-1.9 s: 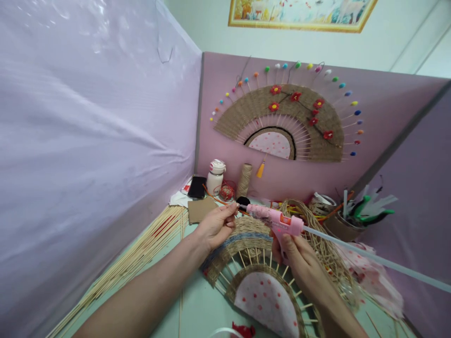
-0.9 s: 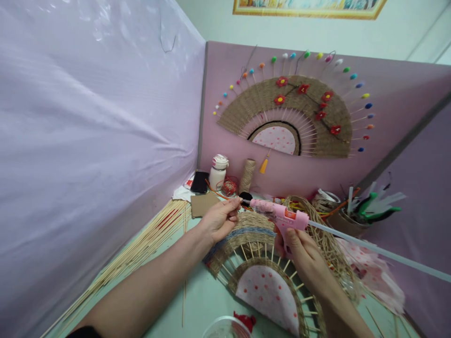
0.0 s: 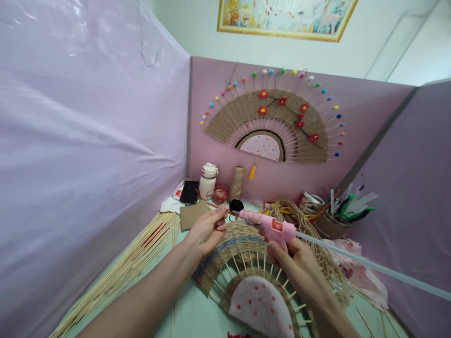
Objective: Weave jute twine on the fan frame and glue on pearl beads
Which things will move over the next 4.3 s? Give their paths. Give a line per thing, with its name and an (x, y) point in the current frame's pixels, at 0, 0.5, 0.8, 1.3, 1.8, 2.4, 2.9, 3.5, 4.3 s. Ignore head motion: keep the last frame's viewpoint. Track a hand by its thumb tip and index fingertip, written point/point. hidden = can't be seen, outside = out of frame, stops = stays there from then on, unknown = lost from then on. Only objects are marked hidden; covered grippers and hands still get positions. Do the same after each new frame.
right hand: (268, 239)/(270, 254) (263, 240)/(272, 257) (260, 242)/(270, 262) (263, 240)/(261, 243) (262, 239)/(271, 260) (257, 239)/(258, 230) stops

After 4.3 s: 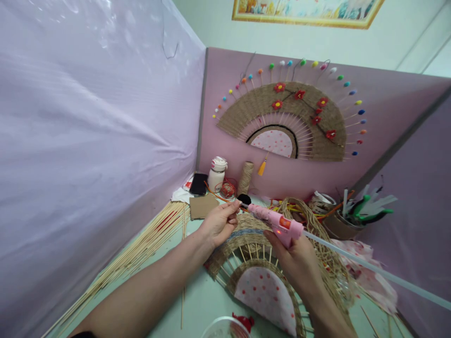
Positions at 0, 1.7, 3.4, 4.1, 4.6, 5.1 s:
pink hot glue gun: (279, 223) (305, 226) (303, 225) (312, 224) (318, 224) (301, 225)
small white pearl bead: (239, 202) hidden hidden hidden (217, 188) (231, 194)
left hand: (242, 200)/(238, 206) (219, 217)/(215, 217) (219, 218)/(215, 218) (198, 187)/(200, 186) (210, 185)/(211, 183) (228, 195)/(229, 190)
right hand: (267, 229)/(266, 222) (284, 234)/(283, 230) (283, 233)/(280, 227) unknown

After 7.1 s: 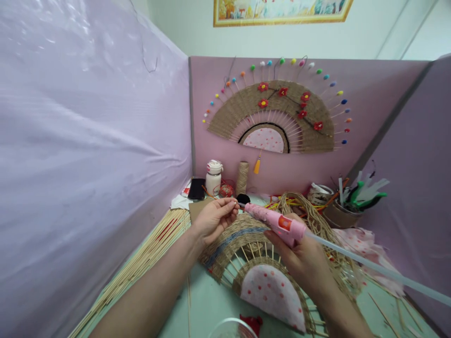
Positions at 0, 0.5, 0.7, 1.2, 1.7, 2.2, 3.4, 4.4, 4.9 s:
pink hot glue gun: (278, 223) (277, 223) (278, 223) (278, 223) (279, 222) (279, 223) (277, 222) (297, 223) (296, 223)
small white pearl bead: (236, 201) (236, 201) (236, 201) (237, 202) (237, 202) (237, 203) (235, 202) (206, 225) (208, 226)
left hand: (236, 203)/(236, 202) (238, 202)/(237, 202) (239, 202)/(237, 202) (239, 202)/(237, 202) (238, 202)/(237, 202) (238, 203)/(237, 202) (237, 201)/(236, 202) (208, 225)/(209, 226) (208, 226)/(209, 227)
right hand: (269, 229)/(271, 229) (268, 230)/(270, 229) (268, 231)/(270, 229) (267, 230)/(269, 227) (268, 230)/(271, 230) (268, 230)/(272, 232) (267, 231)/(268, 229) (281, 233)/(291, 249) (279, 231)/(284, 237)

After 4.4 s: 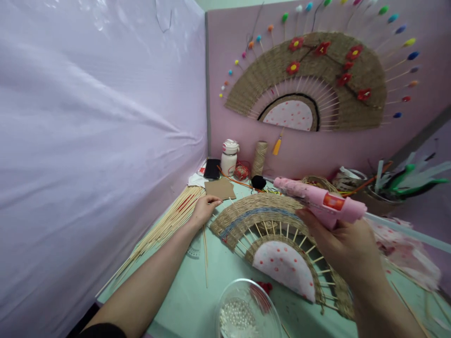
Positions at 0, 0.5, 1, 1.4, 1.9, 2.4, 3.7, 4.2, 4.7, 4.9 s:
pink hot glue gun: (321, 201) (320, 201) (319, 200) (318, 200) (316, 199) (315, 200) (342, 196) (373, 200) (407, 203) (393, 205)
left hand: (223, 201)/(223, 202) (223, 202)/(224, 203) (223, 202)/(224, 203) (222, 202)/(224, 202) (219, 203)/(222, 204) (219, 203)/(221, 203) (232, 241)/(240, 241) (239, 321)/outside (240, 325)/outside (237, 315)/(237, 330)
right hand: (301, 210)/(311, 226) (300, 208)/(303, 214) unknown

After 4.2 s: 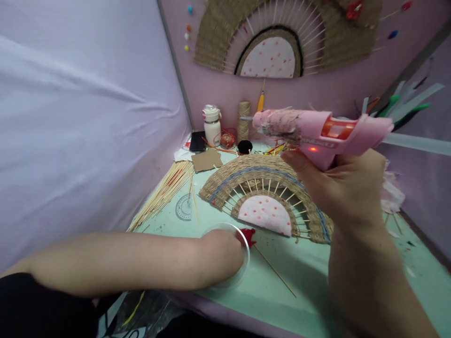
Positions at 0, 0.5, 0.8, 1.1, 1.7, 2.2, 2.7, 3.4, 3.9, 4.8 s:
pink hot glue gun: (321, 131) (349, 126) (337, 131) (331, 133) (276, 149) (239, 171) (232, 176) (230, 178) (228, 181) (227, 182)
left hand: (225, 258)/(227, 269) (227, 260)/(224, 276) (221, 253)/(221, 263) (220, 249)/(224, 263) (195, 176)/(194, 173) (198, 182)/(197, 177) (196, 180)/(193, 177) (196, 179)/(196, 176) (193, 176)/(196, 179) (192, 176)/(193, 178)
right hand: (284, 155)/(297, 165) (303, 150)/(310, 159) (299, 152)/(302, 152) (298, 153)/(302, 156) (263, 163)/(263, 158) (232, 179)/(231, 176) (226, 184)/(223, 180) (225, 185)/(222, 181) (221, 188)/(219, 185) (220, 190)/(213, 185)

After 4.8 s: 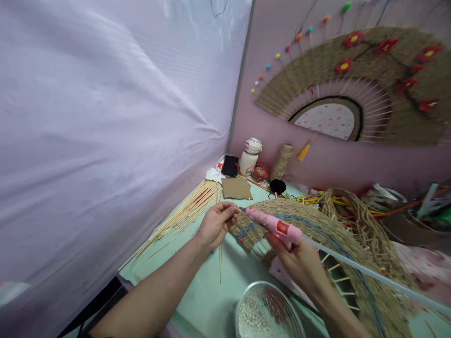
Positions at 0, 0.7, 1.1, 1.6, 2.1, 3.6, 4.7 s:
right hand: (267, 233)/(258, 224) (265, 236)/(262, 239) (265, 235)/(270, 245) stops

